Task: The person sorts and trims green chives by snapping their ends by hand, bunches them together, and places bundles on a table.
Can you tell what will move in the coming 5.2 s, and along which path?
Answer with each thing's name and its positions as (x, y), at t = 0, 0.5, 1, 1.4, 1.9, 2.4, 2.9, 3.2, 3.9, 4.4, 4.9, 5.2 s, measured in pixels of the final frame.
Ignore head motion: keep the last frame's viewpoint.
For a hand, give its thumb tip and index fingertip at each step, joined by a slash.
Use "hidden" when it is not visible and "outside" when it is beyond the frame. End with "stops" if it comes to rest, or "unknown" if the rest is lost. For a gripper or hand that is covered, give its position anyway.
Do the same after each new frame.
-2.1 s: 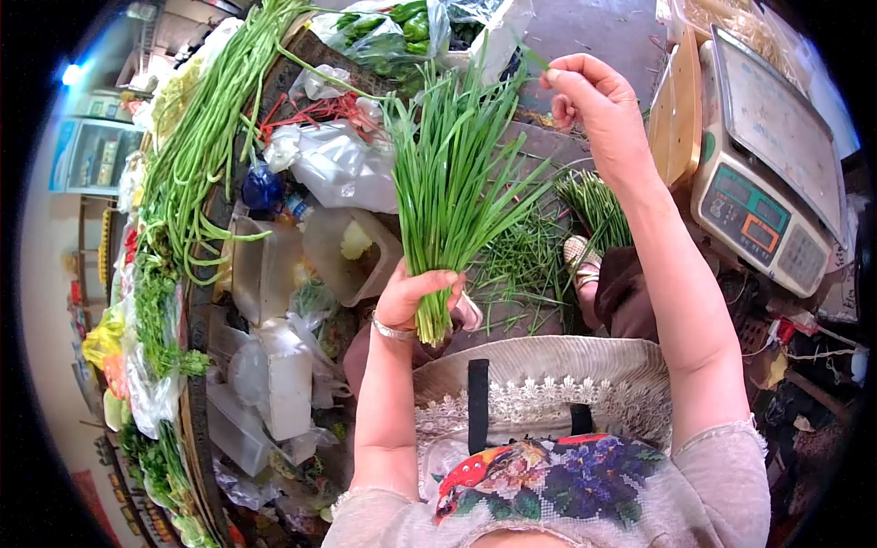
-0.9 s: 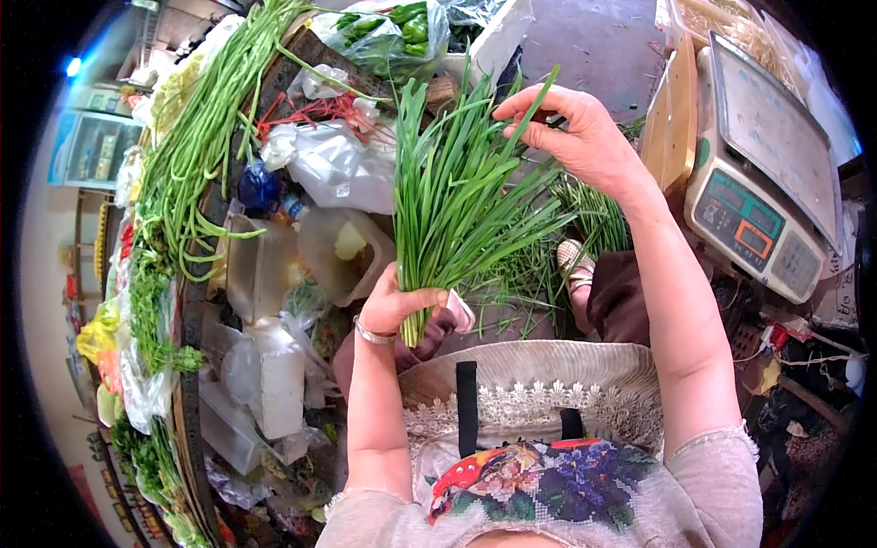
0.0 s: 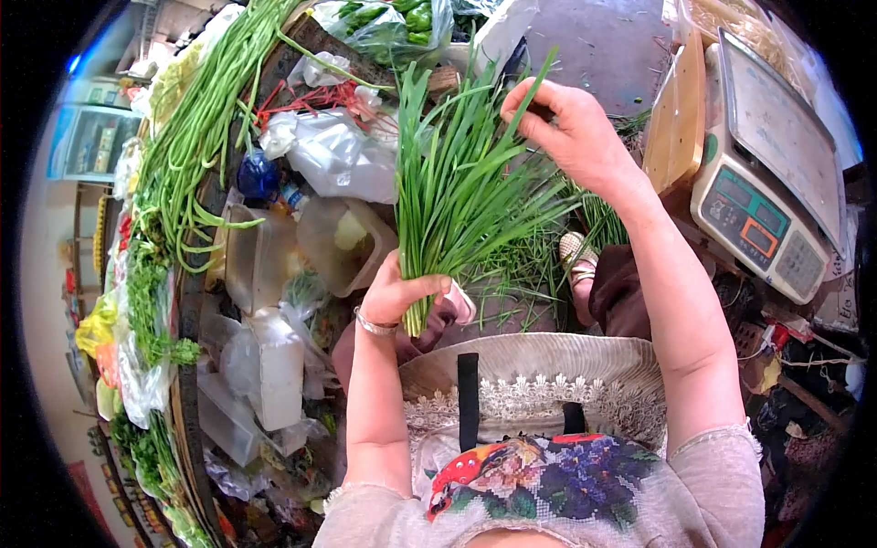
bunch of green chives: (441, 208) (466, 196) (470, 200) (477, 221) (497, 268) (471, 220) (455, 212) (455, 211) (451, 202) (451, 189) (453, 190) (421, 194)
left hand: (446, 284)/(446, 261) (400, 247)/(391, 215) (394, 253)/(394, 214) (397, 255)/(400, 216) (429, 257)/(439, 230) (412, 255)/(415, 227) (409, 255)/(408, 229) (406, 256)/(406, 229) (409, 254)/(406, 227) (413, 247)/(407, 222) (421, 253)/(420, 225) (432, 257)/(428, 246)
right hand: (519, 122)/(515, 116) (577, 60)/(571, 45) (539, 87)/(537, 72) (512, 121)/(506, 109) (466, 244)/(452, 241) (505, 126)/(493, 112) (505, 177)/(499, 166) (503, 168)/(502, 163) (503, 170)/(507, 164) (487, 135)/(488, 142) (501, 116)/(498, 115) (560, 66)/(558, 57)

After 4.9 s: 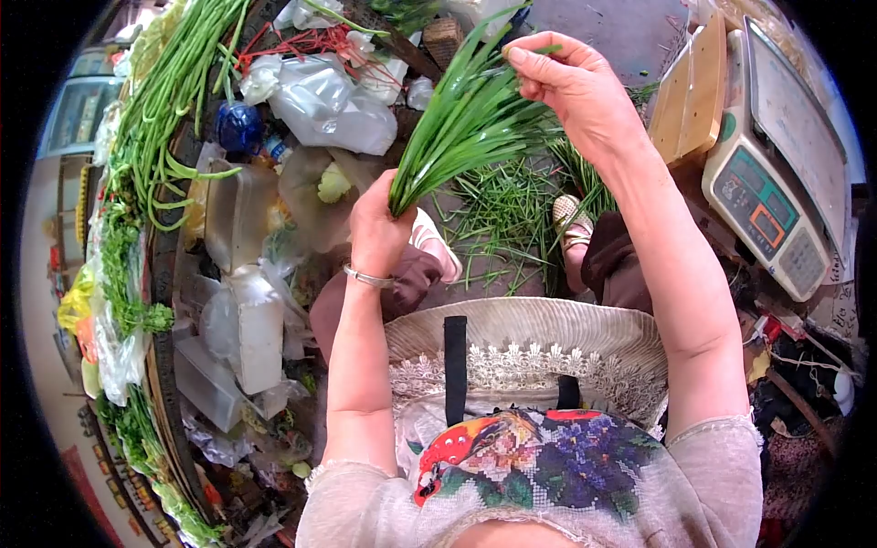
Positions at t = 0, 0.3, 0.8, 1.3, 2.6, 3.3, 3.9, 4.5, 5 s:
bunch of green chives: (449, 137) (414, 138) (398, 138) (413, 141) (436, 147) (436, 150) stops
left hand: (410, 203)/(411, 173) (422, 208)/(418, 195) (413, 206)/(412, 192) (429, 209)/(424, 192) (448, 224)/(446, 202) stops
right hand: (515, 54)/(511, 54) (586, 11)/(584, 3) (556, 25)/(549, 23) (495, 75)/(489, 66) (482, 103)/(483, 94) (483, 114)/(468, 105) (483, 115)/(469, 103) (474, 124)/(472, 117) (474, 130)/(466, 123)

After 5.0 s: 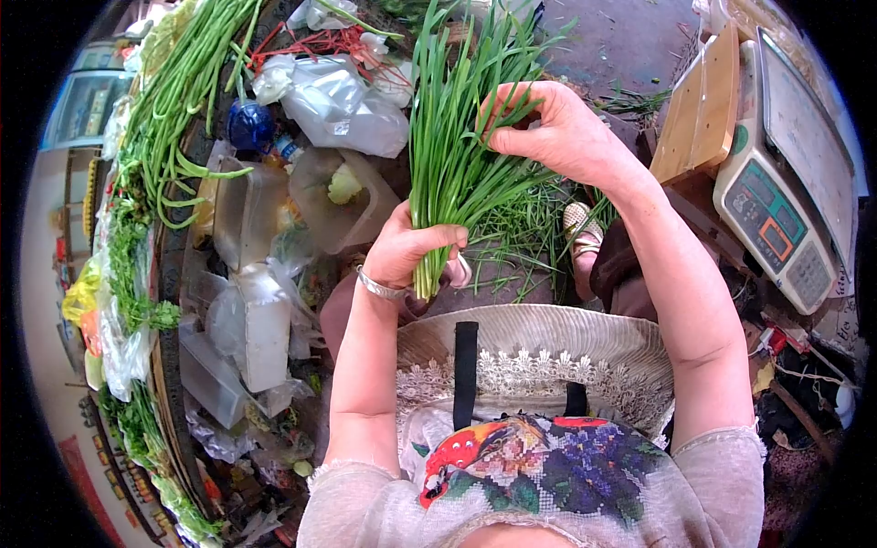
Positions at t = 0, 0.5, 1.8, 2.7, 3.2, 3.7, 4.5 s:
bunch of green chives: (449, 162) (447, 156) (444, 156) (451, 157) (439, 157) (440, 155) (434, 150)
left hand: (461, 233)/(458, 211) (460, 225)/(456, 209) (456, 221)/(453, 207) (460, 226)/(458, 211) (456, 216)/(451, 203) (459, 216)/(457, 203) (459, 208)/(455, 199)
right hand: (492, 139)/(484, 131) (506, 126)/(511, 115) (499, 122)/(499, 118) (499, 103)/(507, 99) (502, 111)/(499, 105) (478, 154)/(479, 141) (474, 167)/(482, 167)

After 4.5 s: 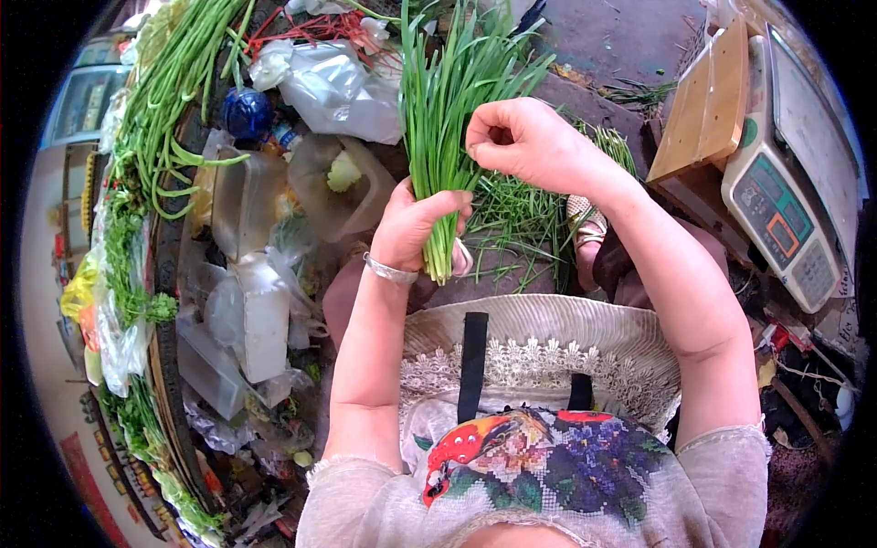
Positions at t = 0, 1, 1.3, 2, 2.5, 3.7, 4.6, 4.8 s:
bunch of green chives: (438, 134) (436, 133) (439, 130) (435, 136) (433, 127) (418, 134) (411, 120) (414, 116)
left hand: (464, 194)/(460, 184) (458, 190)/(458, 178) (464, 192)/(462, 179) (458, 190)/(459, 177) (468, 188)/(462, 172) (442, 183)/(444, 172) (428, 188)/(446, 156) (430, 188)/(447, 157)
right hand: (480, 151)/(488, 151) (477, 153)/(481, 147) (470, 160)/(473, 147) (469, 143)/(479, 149) (462, 169)/(472, 174) (507, 166)/(499, 164) (504, 155)/(503, 145) (498, 151)/(493, 133)

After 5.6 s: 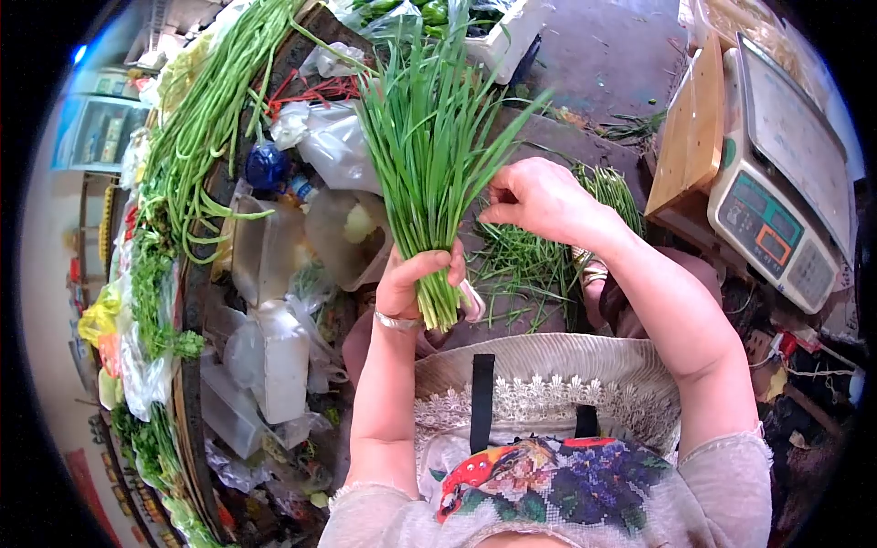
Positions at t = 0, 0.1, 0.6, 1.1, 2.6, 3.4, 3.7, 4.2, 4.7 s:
bunch of green chives: (428, 178) (425, 179) (434, 172) (443, 176) (430, 165) (392, 187) (212, 314) (110, 414) (150, 392)
left hand: (443, 256)/(454, 222) (445, 257)/(452, 225) (458, 262)/(453, 238) (464, 264)/(459, 243) (369, 244)/(360, 204) (354, 292)/(333, 266) (209, 398)/(184, 383) (139, 456)/(124, 459) (154, 432)/(135, 427)
right hand: (499, 214)/(506, 206) (501, 216)/(505, 204) (511, 192)/(514, 176) (567, 67)/(563, 60) (559, 113)/(564, 110) (541, 135)/(542, 121) (455, 174)/(463, 171) (446, 212)/(454, 207) (472, 220)/(478, 219)

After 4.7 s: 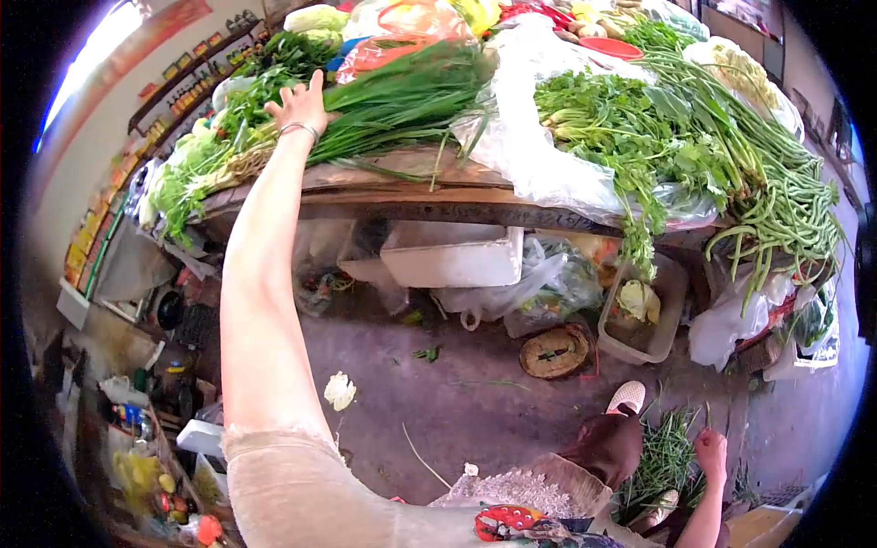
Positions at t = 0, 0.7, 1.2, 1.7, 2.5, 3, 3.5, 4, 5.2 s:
bunch of green chives: (391, 93) (334, 113) (350, 120) hidden hidden hidden hidden hidden hidden
left hand: (328, 111)/(320, 75) (291, 97)/(313, 67) (315, 128)/(321, 101) (648, 465)/(663, 450) (691, 478)/(703, 465) (687, 479)/(698, 468) (684, 477)/(694, 467) (686, 476)/(695, 468) (694, 483)/(706, 475)
right hand: (702, 440)/(702, 442) (699, 447)/(699, 447) (718, 442)/(717, 440) (735, 489)/(736, 484) (687, 500)/(700, 512) (692, 504)/(700, 508) (686, 509)/(693, 511) (693, 516)/(699, 520) unknown

